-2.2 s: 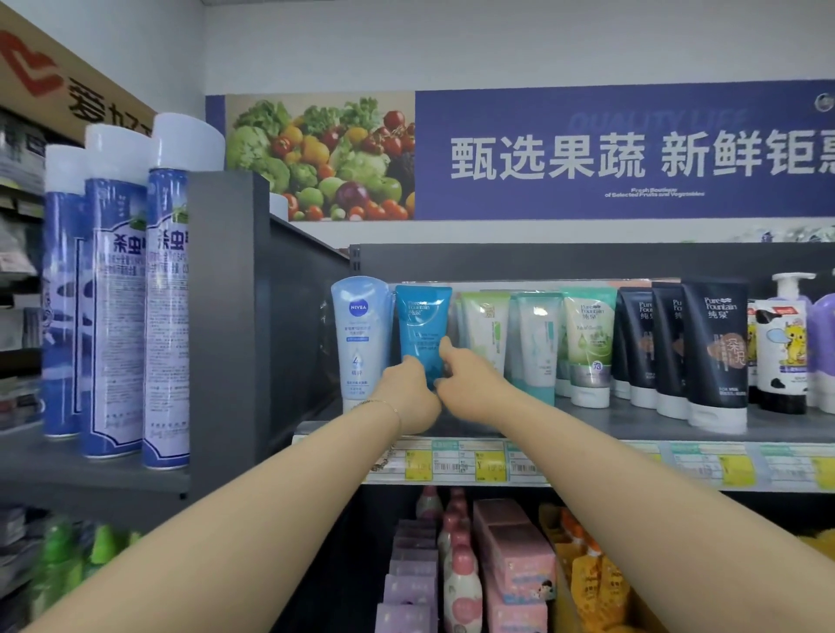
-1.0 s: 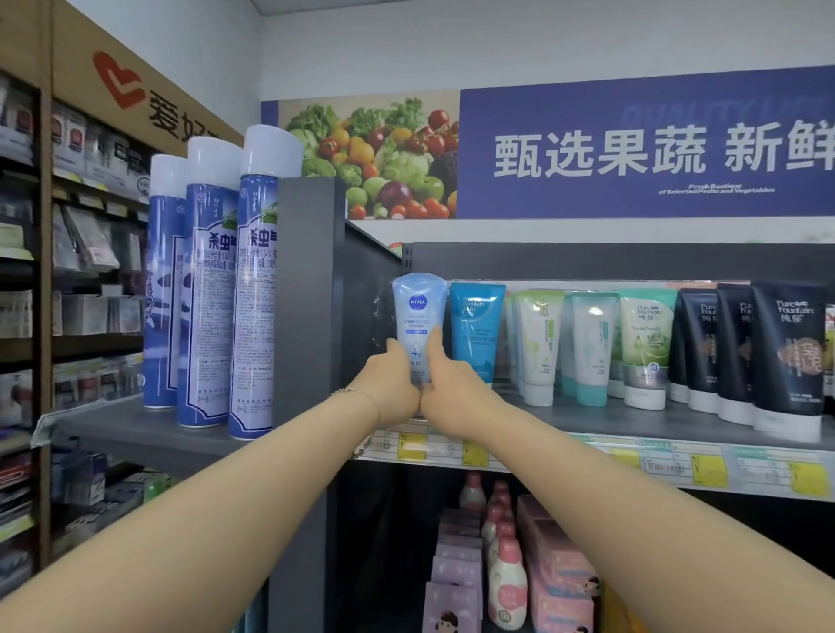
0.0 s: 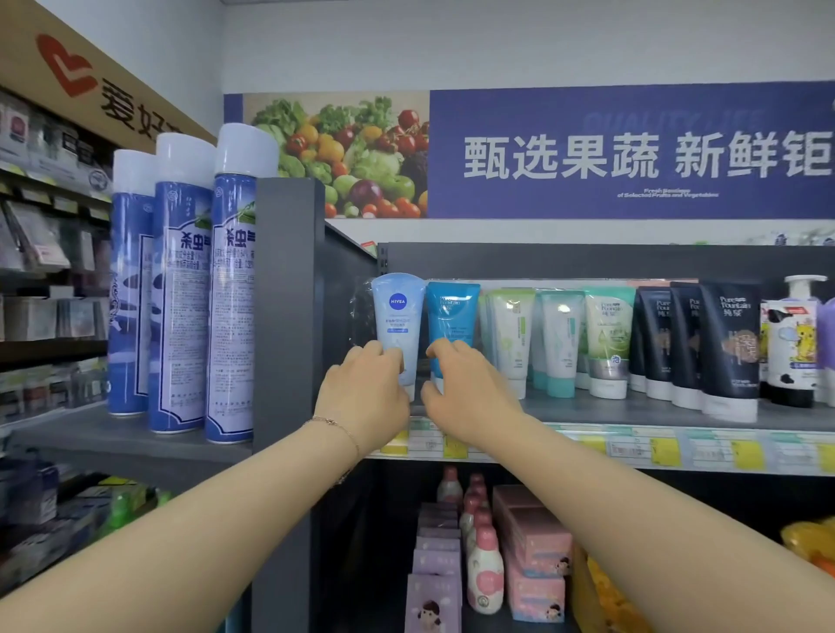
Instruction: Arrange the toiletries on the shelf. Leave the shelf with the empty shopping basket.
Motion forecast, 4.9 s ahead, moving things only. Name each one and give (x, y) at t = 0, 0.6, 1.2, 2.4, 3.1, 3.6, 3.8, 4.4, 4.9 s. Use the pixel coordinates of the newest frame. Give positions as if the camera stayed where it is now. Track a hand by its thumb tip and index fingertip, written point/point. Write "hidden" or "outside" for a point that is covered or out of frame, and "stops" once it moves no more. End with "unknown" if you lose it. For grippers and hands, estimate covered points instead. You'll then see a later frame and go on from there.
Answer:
left hand: (400, 378)/(399, 362) (499, 457)/(495, 437) outside unknown
right hand: (429, 380)/(430, 359) (512, 444)/(514, 432) outside unknown

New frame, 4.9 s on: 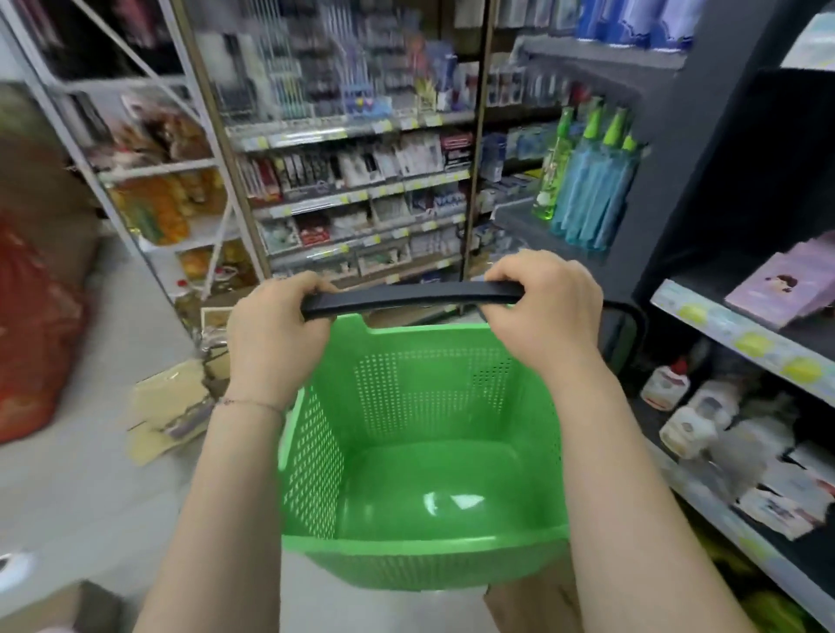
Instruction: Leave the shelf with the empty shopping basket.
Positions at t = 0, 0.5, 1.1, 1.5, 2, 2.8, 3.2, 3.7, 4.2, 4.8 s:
green shopping basket: (424, 450) (326, 446) (193, 422) (129, 423) (24, 382) outside outside outside outside outside
left hand: (319, 311)/(335, 293) (157, 314)/(161, 303) outside outside outside outside outside outside outside outside
right hand: (493, 294)/(482, 289) (298, 284)/(290, 276) (133, 283)/(109, 280) (39, 273)/(22, 273) outside outside outside outside outside outside

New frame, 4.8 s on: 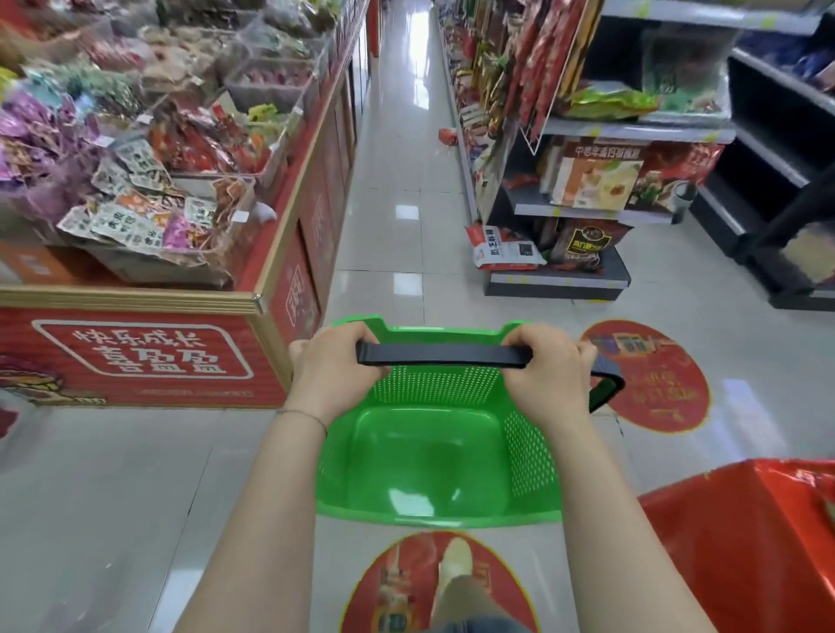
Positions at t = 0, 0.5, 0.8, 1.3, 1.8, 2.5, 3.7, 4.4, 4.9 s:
green shopping basket: (437, 428) (457, 258) (456, 192) (427, 129) (410, 77) (407, 42) (419, 14) (418, 7) outside
left hand: (389, 355)/(376, 350) (410, 198)/(415, 194) (421, 157)/(419, 150) (406, 90)/(397, 86) (391, 50)/(385, 44) (387, 22)/(383, 17) (403, 0)/outside (402, 0)/outside outside
right hand: (519, 362)/(503, 353) (502, 204)/(494, 196) (497, 158)/(490, 151) (460, 95)/(454, 88) (438, 53)/(433, 45) (427, 23)/(423, 21) (434, 1)/outside outside outside

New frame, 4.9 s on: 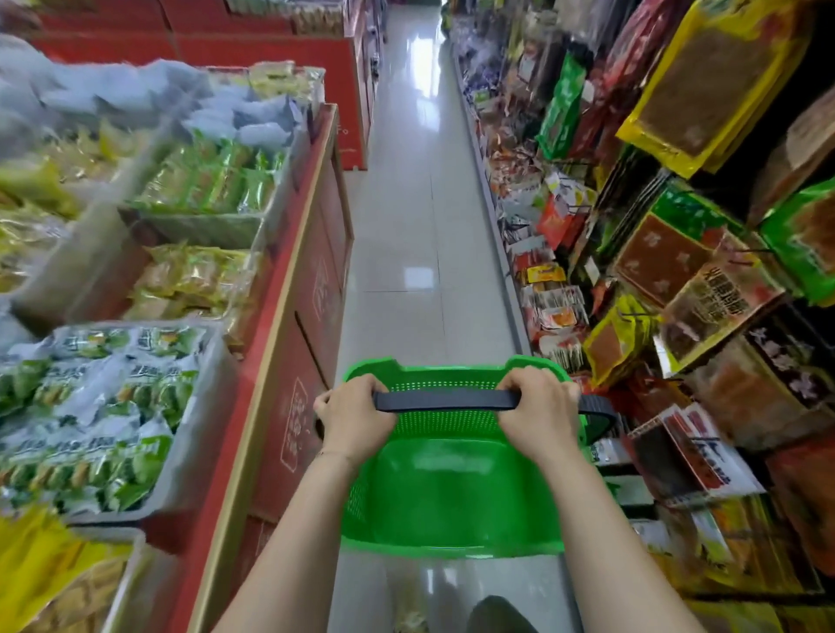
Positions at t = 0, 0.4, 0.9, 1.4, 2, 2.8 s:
green shopping basket: (450, 463) (434, 348) (444, 259) (444, 240) (434, 265) (433, 284)
left hand: (383, 402)/(385, 396) (376, 315)/(383, 308) (394, 248)/(401, 239) (404, 236)/(403, 234) (400, 263)/(402, 260) (410, 283)/(406, 279)
right hand: (510, 401)/(500, 391) (481, 309)/(473, 302) (477, 233)/(469, 226) (469, 227)/(464, 220) (457, 264)/(455, 262) (449, 281)/(452, 276)

